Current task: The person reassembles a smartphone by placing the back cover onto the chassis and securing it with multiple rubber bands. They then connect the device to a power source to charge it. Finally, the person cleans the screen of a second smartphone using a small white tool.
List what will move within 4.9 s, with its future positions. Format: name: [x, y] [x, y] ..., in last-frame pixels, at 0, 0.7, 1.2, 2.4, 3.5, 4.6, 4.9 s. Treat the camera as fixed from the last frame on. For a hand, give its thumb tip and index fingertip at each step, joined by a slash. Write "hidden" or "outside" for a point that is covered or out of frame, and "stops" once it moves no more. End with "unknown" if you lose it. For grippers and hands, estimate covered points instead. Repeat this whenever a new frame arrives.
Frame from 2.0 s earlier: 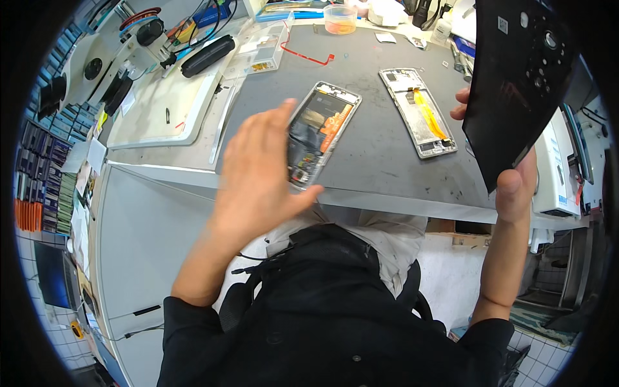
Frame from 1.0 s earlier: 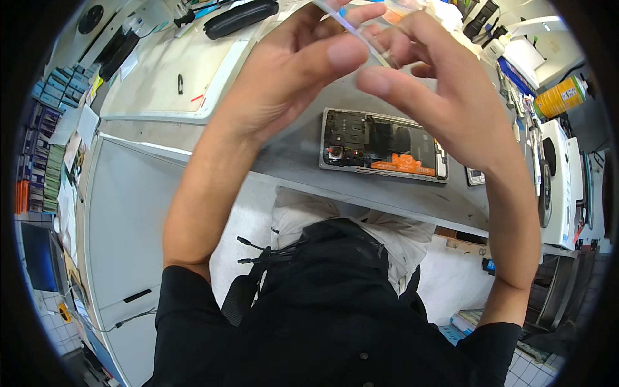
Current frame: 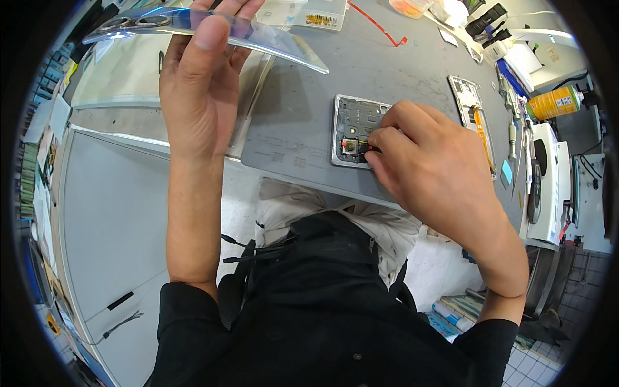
iridescent blue phone back cover: [218, 27] [216, 32] [214, 33] [215, 35] [214, 38] [196, 41] [223, 26]
left hand: [201, 13]/outside [201, 20]/outside [220, 14]/outside outside outside [200, 24]/outside [264, 29]/outside
right hand: [391, 157]/[401, 155] [384, 149]/[391, 143] [388, 151]/[394, 142] [363, 140]/[370, 131] [360, 141]/[362, 130] [356, 47]/[369, 46] [423, 37]/[414, 7]

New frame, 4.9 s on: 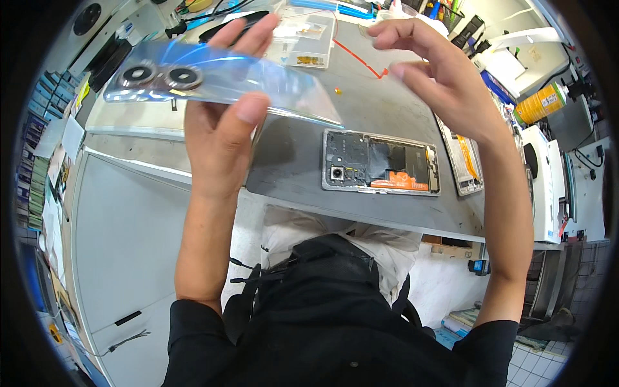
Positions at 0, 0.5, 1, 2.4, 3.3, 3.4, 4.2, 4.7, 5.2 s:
iridescent blue phone back cover: [224, 80] [371, 66] [371, 162] [378, 164] [377, 162] [375, 162] [375, 160] [384, 158] [384, 160]
smartphone chassis with orange battery label: [381, 164] [381, 164] [381, 164] [375, 192] [373, 188] [371, 188] [370, 186] [378, 179] [378, 179]
left hand: [254, 90]/[235, 19] [400, 162]/[336, 16] [312, 215]/[310, 104] [315, 195]/[328, 112] [321, 195]/[338, 159] [321, 196]/[340, 160] [323, 186]/[343, 160] [332, 173]/[346, 154] [328, 176]/[344, 157]
right hand: [390, 69]/[381, 42] [415, 157]/[419, 69] [416, 194]/[411, 135] [417, 202]/[412, 141] [419, 198]/[402, 168] [420, 190]/[400, 170] [416, 177]/[379, 178] [428, 169]/[406, 154] [429, 185]/[412, 153]

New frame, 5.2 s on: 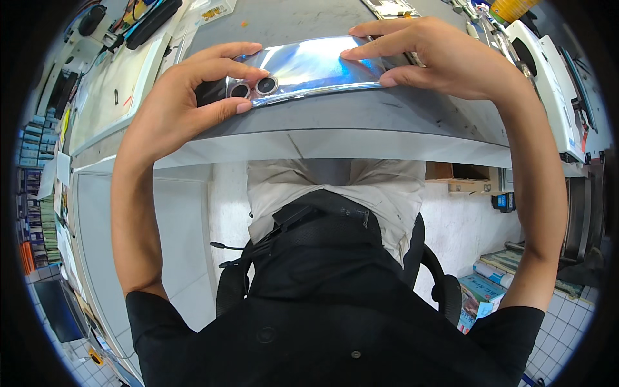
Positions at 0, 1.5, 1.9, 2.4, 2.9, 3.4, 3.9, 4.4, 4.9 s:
iridescent blue phone back cover: [308, 69] [313, 99] [312, 91] [319, 91] [313, 89] [311, 84] [314, 80] [329, 46] [307, 87]
smartphone chassis with orange battery label: [311, 93] [313, 93] [310, 85] [316, 85] [312, 80] [312, 74] [312, 65] [331, 80] [308, 98]
left hand: [246, 104]/[259, 79] [274, 117]/[282, 85] [275, 109]/[279, 73] [275, 106]/[279, 79] [254, 101]/[264, 74] [236, 102]/[241, 74] [244, 90]/[243, 67] [263, 25]/[283, 33] [280, 118]/[272, 79]
right hand: [385, 85]/[348, 54] [370, 111]/[366, 77] [376, 105]/[373, 71] [381, 108]/[379, 72] [375, 104]/[381, 65] [381, 93]/[391, 67] [388, 68]/[387, 59] [389, 86]/[379, 37] [369, 105]/[364, 73]

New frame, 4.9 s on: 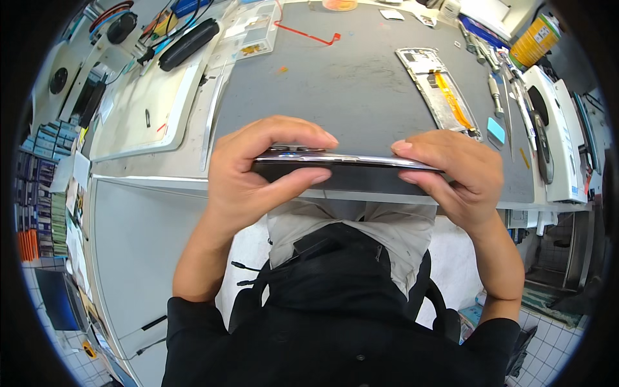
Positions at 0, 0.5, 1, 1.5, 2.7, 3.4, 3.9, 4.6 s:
iridescent blue phone back cover: [350, 156] [341, 163] [348, 165] [340, 162] [339, 159] [347, 161] [330, 151] [247, 77]
smartphone chassis with orange battery label: [350, 166] [344, 174] [349, 175] [341, 177] [340, 173] [347, 172] [329, 160] [246, 79]
left hand: [324, 182]/[320, 146] [330, 177]/[326, 155] [331, 179]/[325, 162] [293, 183]/[273, 155] [284, 177]/[267, 158] [286, 178]/[266, 159] [267, 165]/[256, 145] [242, 74]/[263, 50]
right hand: [400, 173]/[400, 147] [367, 183]/[371, 157] [366, 180]/[370, 161] [369, 186]/[379, 159] [368, 181]/[383, 160] [371, 185]/[386, 162] [370, 174]/[377, 150] [345, 69]/[358, 46]

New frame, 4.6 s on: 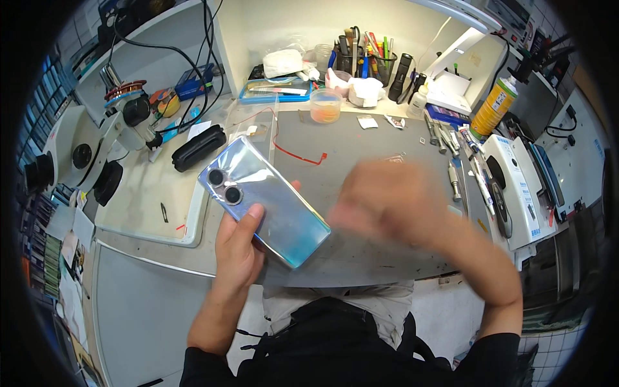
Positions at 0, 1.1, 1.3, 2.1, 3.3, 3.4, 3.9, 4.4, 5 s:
iridescent blue phone back cover: [264, 201] [290, 207] [284, 205] [267, 194] [268, 184] [330, 191] [315, 157] [319, 152] [318, 168]
smartphone chassis with orange battery label: [264, 203] [290, 209] [284, 207] [267, 196] [268, 184] [340, 194] [317, 159] [319, 150] [318, 164]
bunch of yellow and red rubber bands: [325, 114] [328, 93] [327, 86] [329, 157] stops
yellow rubber band: hidden hidden hidden [345, 115] [288, 171] [334, 169] [326, 157] [319, 147] [323, 159]
left hand: [263, 203]/[274, 175] [286, 210]/[291, 188] [282, 209]/[286, 188] [260, 182]/[261, 162] [269, 201]/[252, 157] [292, 201]/[299, 174] [282, 173]/[304, 142] [296, 176]/[294, 148] [300, 187]/[298, 163]
right hand: [337, 203]/[347, 186] [343, 84]/[344, 80] [344, 78]/[350, 75] [348, 117]/[352, 114] [380, 154]/[394, 169] [352, 130]/[367, 156] [339, 156]/[313, 142] [328, 161]/[309, 137] [329, 172]/[325, 148]

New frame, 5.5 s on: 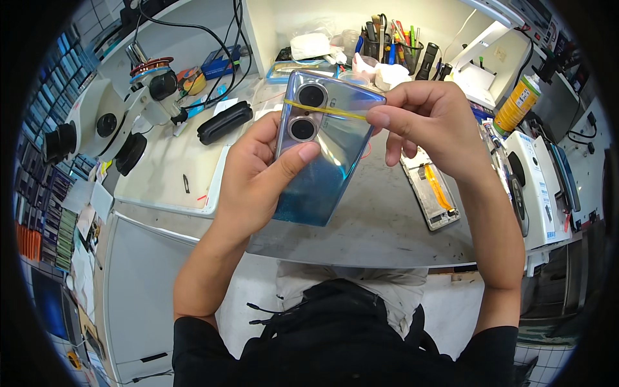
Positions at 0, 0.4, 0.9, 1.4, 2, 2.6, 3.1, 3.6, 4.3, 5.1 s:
iridescent blue phone back cover: [321, 150] [316, 150] [312, 167] [297, 128] [310, 136] [298, 136] [319, 130] [327, 142] [290, 139] [343, 136]
smartphone chassis with orange battery label: [321, 152] [316, 151] [326, 170] [303, 128] [310, 136] [298, 138] [319, 132] [327, 144] [290, 141] [343, 139]
yellow rubber band: [327, 110] [318, 100] [315, 115] [268, 83] [283, 180] [296, 181] [301, 178] [298, 193] [288, 201] hidden
yellow rubber band: hidden hidden hidden hidden hidden [361, 121] [368, 82] [330, 97] [319, 105] hidden
left hand: [312, 146]/[314, 114] [299, 133]/[309, 111] [281, 142]/[319, 123] [262, 121]/[276, 97] [309, 146]/[301, 105] [301, 133]/[296, 103] [317, 133]/[309, 94] [321, 152]/[308, 79] [277, 128]/[268, 95] [305, 141]/[333, 118]
right hand: [366, 114]/[367, 121] [354, 119]/[351, 116] [338, 146]/[342, 127] [318, 157]/[319, 115] [310, 108]/[305, 88] [368, 119]/[367, 116] [373, 75]/[373, 77] [349, 96]/[344, 89] [413, 141]/[420, 136] [361, 136]/[336, 117]

